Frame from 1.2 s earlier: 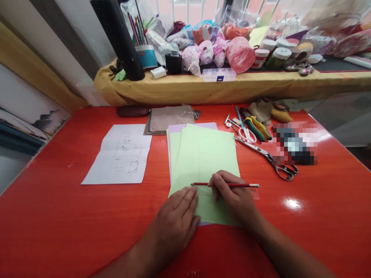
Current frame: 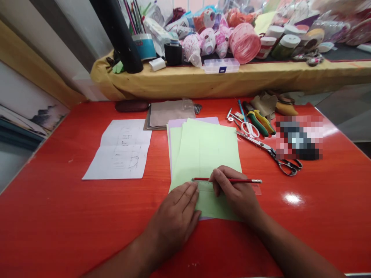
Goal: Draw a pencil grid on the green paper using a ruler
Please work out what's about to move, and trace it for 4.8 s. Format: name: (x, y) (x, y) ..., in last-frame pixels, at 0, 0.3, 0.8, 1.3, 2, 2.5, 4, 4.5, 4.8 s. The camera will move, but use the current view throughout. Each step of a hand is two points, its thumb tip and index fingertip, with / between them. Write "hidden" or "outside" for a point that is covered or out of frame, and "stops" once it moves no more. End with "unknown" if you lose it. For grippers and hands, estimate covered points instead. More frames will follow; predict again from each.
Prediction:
red pencil: (227, 180) (226, 180) (227, 180) (227, 180) (227, 180) (229, 179) (279, 167) (279, 168) (283, 170)
clear plastic ruler: (226, 188) (226, 188) (226, 188) (226, 188) (226, 188) (226, 188) (228, 179) stops
left hand: (199, 209)/(201, 190) (199, 209)/(202, 190) (199, 209)/(201, 190) (199, 209)/(201, 190) (199, 209)/(201, 190) (199, 209)/(201, 190) (219, 203)/(221, 186) (216, 202)/(221, 183) (215, 204)/(221, 184)
right hand: (213, 169)/(211, 184) (212, 169)/(211, 185) (213, 169)/(211, 185) (212, 170)/(210, 185) (213, 169)/(211, 184) (215, 168)/(212, 183) (270, 153)/(260, 166) stops

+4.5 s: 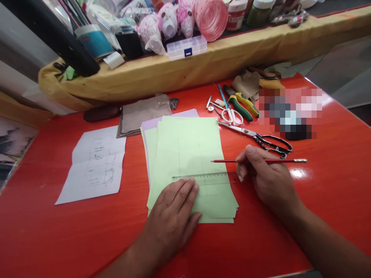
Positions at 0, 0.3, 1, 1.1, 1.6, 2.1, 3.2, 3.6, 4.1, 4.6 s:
red pencil: (259, 161) (263, 162) (257, 164) (258, 165) (254, 167) (252, 167) (250, 167) stops
clear plastic ruler: (206, 180) (206, 177) (204, 178) (203, 178) (200, 178) (200, 178) stops
left hand: (197, 208)/(200, 186) (197, 209)/(201, 186) (196, 208)/(192, 184) (195, 207)/(191, 183) (194, 206)/(190, 183) (195, 205)/(188, 183) (195, 206)/(188, 183) stops
right hand: (246, 146)/(238, 163) (248, 147)/(240, 164) (242, 150)/(236, 167) (242, 151)/(235, 167) (237, 154)/(233, 171) (234, 154)/(230, 170) (230, 155)/(228, 171) stops

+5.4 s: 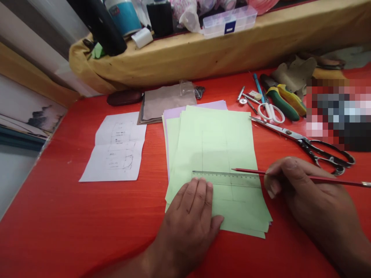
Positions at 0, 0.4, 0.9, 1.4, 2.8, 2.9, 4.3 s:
red pencil: (305, 178) (304, 176) (303, 173) (300, 173) (300, 173) (299, 173) (296, 175)
right hand: (278, 159)/(269, 179) (278, 156)/(269, 175) (279, 156)/(270, 173) (282, 154)/(276, 176) (276, 157)/(270, 177) stops

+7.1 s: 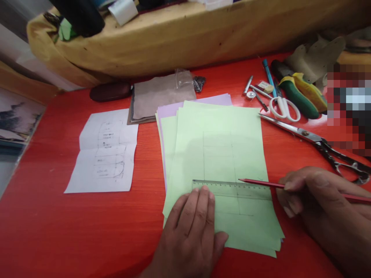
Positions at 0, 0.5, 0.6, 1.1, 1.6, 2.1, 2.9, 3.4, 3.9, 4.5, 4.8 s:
red pencil: (325, 194) (324, 193) (324, 193) (330, 196) (338, 201) (351, 205) (256, 193) (253, 194) stops
clear plastic ruler: (239, 190) (239, 190) (238, 190) (239, 191) (239, 192) (240, 193) (231, 191) stops
right hand: (298, 174)/(288, 192) (298, 173)/(287, 193) (299, 174)/(289, 194) (298, 173)/(288, 194) (308, 176)/(291, 194) (318, 180)/(302, 198) (229, 172)/(223, 192) (223, 173)/(220, 194) (219, 172)/(219, 196) stops

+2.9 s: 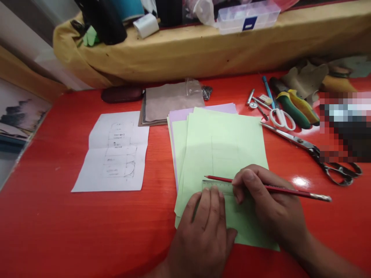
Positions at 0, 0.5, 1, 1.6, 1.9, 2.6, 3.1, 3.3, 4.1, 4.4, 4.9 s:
red pencil: (268, 188) (265, 189) (263, 189) (263, 188) (263, 188) (266, 187) (265, 189) (265, 188) (289, 183) (322, 186) outside
clear plastic ruler: (241, 190) (242, 191) (241, 191) (241, 191) (241, 191) (241, 191) (241, 191) (241, 191) (242, 189) (247, 190) (251, 192)
left hand: (235, 224)/(223, 194) (235, 225)/(223, 195) (234, 225)/(223, 195) (234, 225)/(223, 195) (234, 224)/(222, 194) (235, 224)/(223, 195) (234, 224)/(223, 194) (234, 224)/(223, 194) (236, 224)/(223, 194) (235, 224)/(224, 194) (233, 223)/(236, 195)
right hand: (243, 170)/(236, 189) (237, 172)/(233, 191) (235, 170)/(232, 193) (233, 169)/(232, 192) (233, 171)/(232, 192) (240, 170)/(235, 190) (235, 173)/(233, 192) (234, 173)/(233, 193) (261, 164)/(250, 181) (294, 164)/(279, 182) (335, 174)/(313, 195)

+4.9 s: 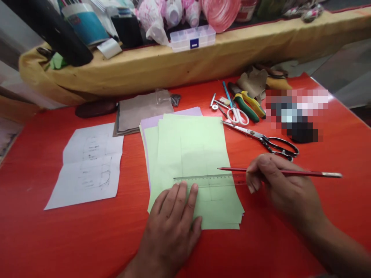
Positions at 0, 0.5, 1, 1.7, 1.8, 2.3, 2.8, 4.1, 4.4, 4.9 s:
red pencil: (280, 172) (273, 172) (274, 172) (285, 175) (288, 175) (280, 171) (286, 165) (266, 174) (263, 173) (269, 174)
clear plastic ruler: (211, 181) (210, 181) (210, 181) (214, 180) (221, 181) (232, 178) (236, 178) stops
left hand: (196, 211)/(198, 186) (197, 210)/(199, 187) (198, 210)/(198, 186) (204, 215)/(201, 190) (211, 214)/(207, 190) (226, 213)/(221, 186) (221, 213)/(220, 188) (223, 215)/(223, 188) stops
right hand: (258, 155)/(249, 174) (253, 156)/(245, 173) (254, 157)/(246, 173) (261, 160)/(252, 173) (263, 159)/(252, 172) (260, 157)/(250, 171) (265, 152)/(254, 167) (242, 162)/(232, 174) (239, 161)/(229, 174) (245, 161)/(234, 175)

